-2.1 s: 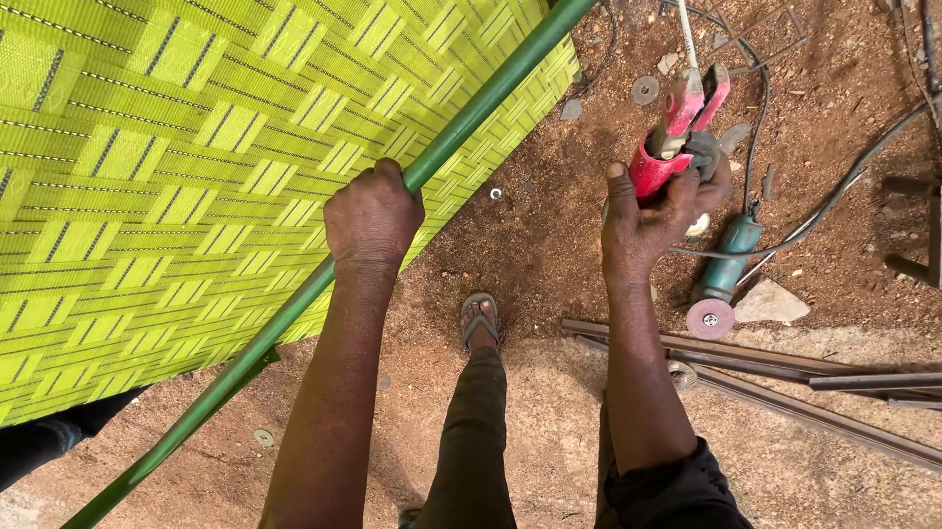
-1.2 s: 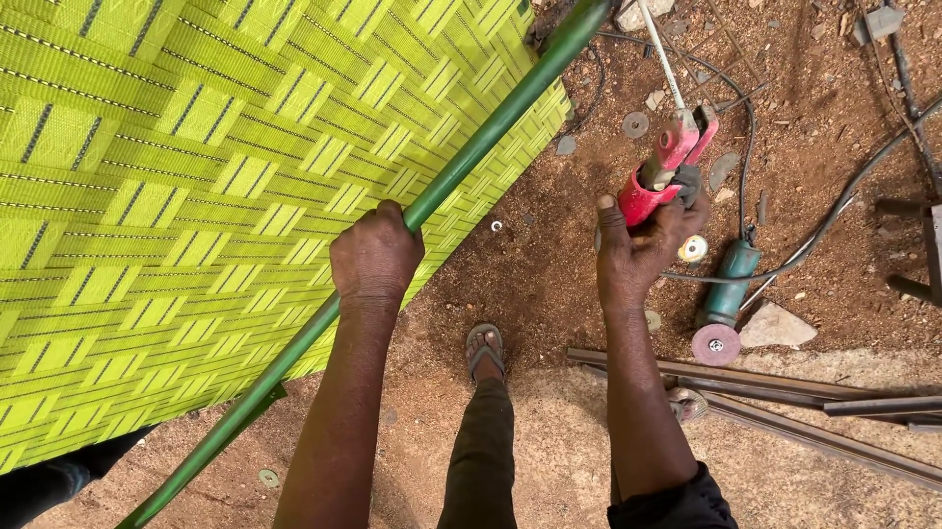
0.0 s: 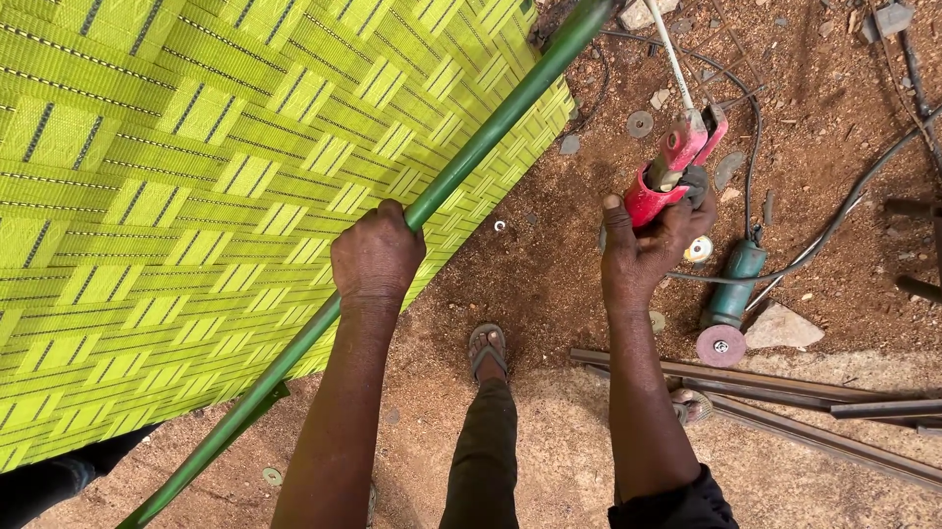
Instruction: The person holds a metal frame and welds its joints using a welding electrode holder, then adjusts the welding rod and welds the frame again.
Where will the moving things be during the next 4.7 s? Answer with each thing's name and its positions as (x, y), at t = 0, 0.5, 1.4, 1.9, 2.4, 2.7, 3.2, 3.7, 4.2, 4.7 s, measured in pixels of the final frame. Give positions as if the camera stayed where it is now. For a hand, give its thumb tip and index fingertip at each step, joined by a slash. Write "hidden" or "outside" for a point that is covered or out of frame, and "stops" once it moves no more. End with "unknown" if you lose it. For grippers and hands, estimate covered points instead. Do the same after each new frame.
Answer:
red welding electrode holder with rod: (665, 172) (664, 174) (668, 165) (652, 149) (655, 166) (653, 167) (643, 173) (649, 167) (655, 169) (657, 172)
right hand: (610, 195)/(665, 171) (611, 197)/(667, 173) (614, 182)/(674, 160) (610, 169)/(661, 149) (611, 180)/(664, 169) (610, 182)/(663, 166) (615, 184)/(669, 171) (619, 176)/(663, 167) (625, 182)/(671, 169) (626, 181)/(666, 179)

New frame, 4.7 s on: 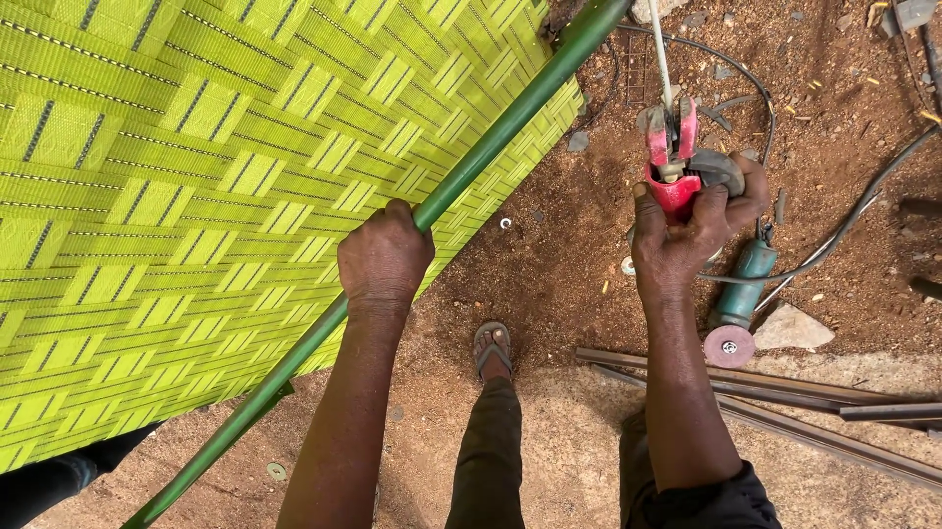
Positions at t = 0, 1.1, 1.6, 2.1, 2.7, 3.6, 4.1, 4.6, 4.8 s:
red welding electrode holder with rod: (671, 170) (773, 303) (713, 234) (660, 165) (649, 167) (640, 183) (646, 172) stops
left hand: (414, 216)/(403, 225) (382, 207)/(367, 209) (395, 210)/(373, 218) (402, 213)/(381, 220) (403, 212)/(386, 228) stops
right hand: (640, 179)/(681, 177) (710, 310)/(772, 298) (663, 248)/(716, 235) (629, 184)/(689, 160) (627, 187)/(683, 175) (625, 189)/(660, 189) (630, 188)/(671, 181) stops

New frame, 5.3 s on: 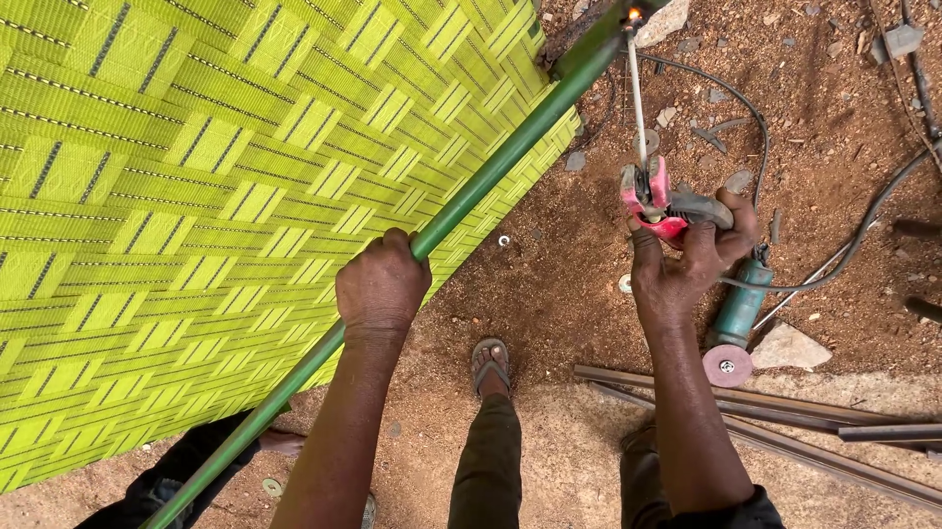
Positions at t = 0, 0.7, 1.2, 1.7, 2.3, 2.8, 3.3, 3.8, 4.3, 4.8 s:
right hand: (634, 216)/(670, 208) (638, 214)/(681, 214) (645, 214)/(688, 205) (643, 205)/(679, 201) (650, 207)/(682, 201) (652, 201)/(680, 197) (656, 203)/(687, 199) (656, 206)/(699, 207) (659, 206)/(693, 205) (654, 205)/(691, 198)

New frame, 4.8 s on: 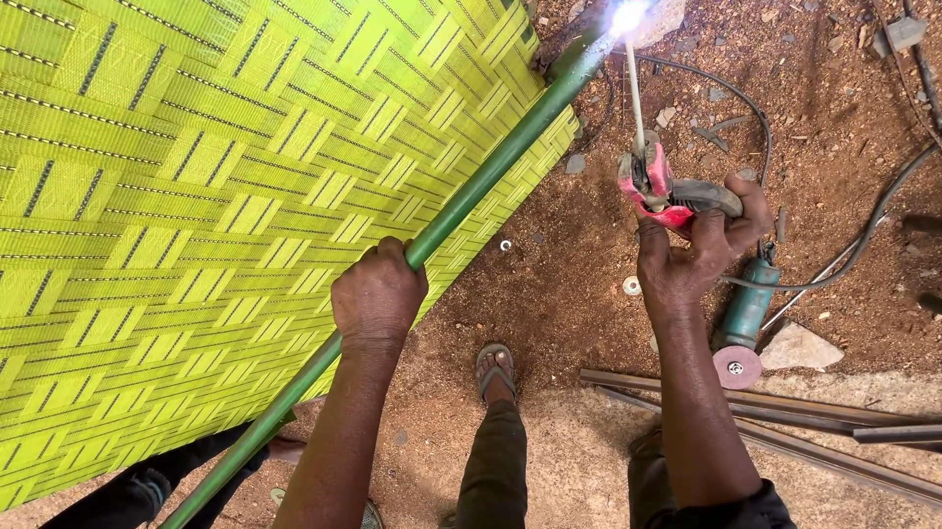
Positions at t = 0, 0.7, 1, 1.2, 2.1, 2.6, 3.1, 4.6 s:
red welding electrode holder with rod: (653, 198) (646, 196) (646, 191) (648, 191) (658, 215) (655, 198) (656, 192) (699, 168)
left hand: (411, 246)/(395, 266) (411, 245)/(396, 267) (411, 245)/(396, 269) (411, 246)/(396, 269) (411, 246)/(395, 267) (410, 245)/(395, 266) (412, 247)/(396, 266) (412, 227)/(395, 247)
right hand: (647, 203)/(683, 195) (654, 200)/(684, 202) (654, 201)/(677, 201) (656, 203)/(682, 204) (657, 206)/(689, 203) (658, 199)/(682, 195) (663, 203)/(688, 189) (641, 192)/(712, 156)

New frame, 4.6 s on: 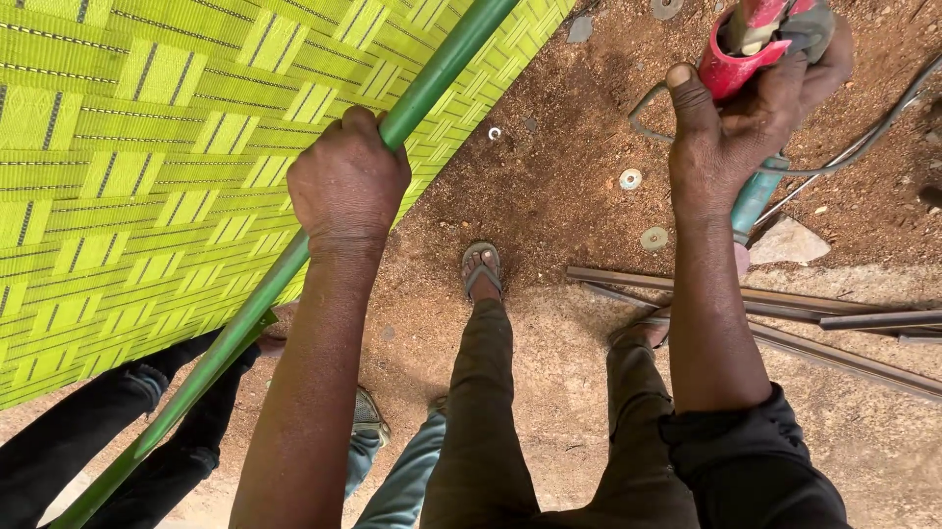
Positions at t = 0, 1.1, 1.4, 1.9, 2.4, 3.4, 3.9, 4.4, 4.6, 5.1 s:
red welding electrode holder with rod: (748, 37) (766, 29) (683, 77) (719, 52) (715, 49) (755, 70) (722, 49) (751, 31) (777, 27) (726, 46)
right hand: (668, 73)/(768, 19) (672, 91)/(712, 49) (679, 60)/(730, 54) (655, 70)/(739, 27) (653, 68)/(721, 51) (690, 76)/(793, 38) (666, 69)/(746, 32) (673, 88)/(704, 53) (695, 84)/(723, 52) (652, 75)/(750, 21)

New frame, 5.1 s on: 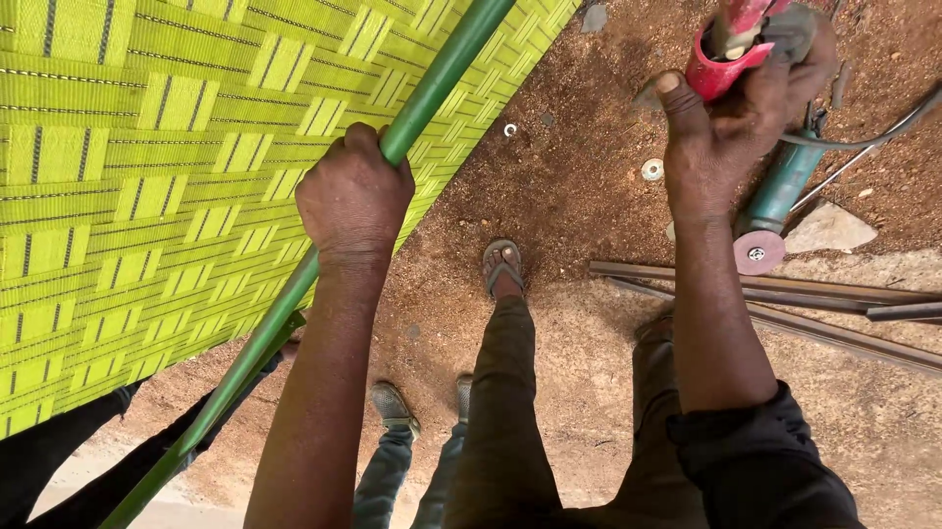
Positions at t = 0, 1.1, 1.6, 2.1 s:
red welding electrode holder with rod: (732, 41) (703, 62) (714, 51) (720, 56)
left hand: (391, 143)/(373, 157) (397, 144)/(384, 166) stops
right hand: (656, 74)/(756, 14) (641, 90)/(725, 33) (645, 78)/(728, 28) (651, 87)/(727, 47)

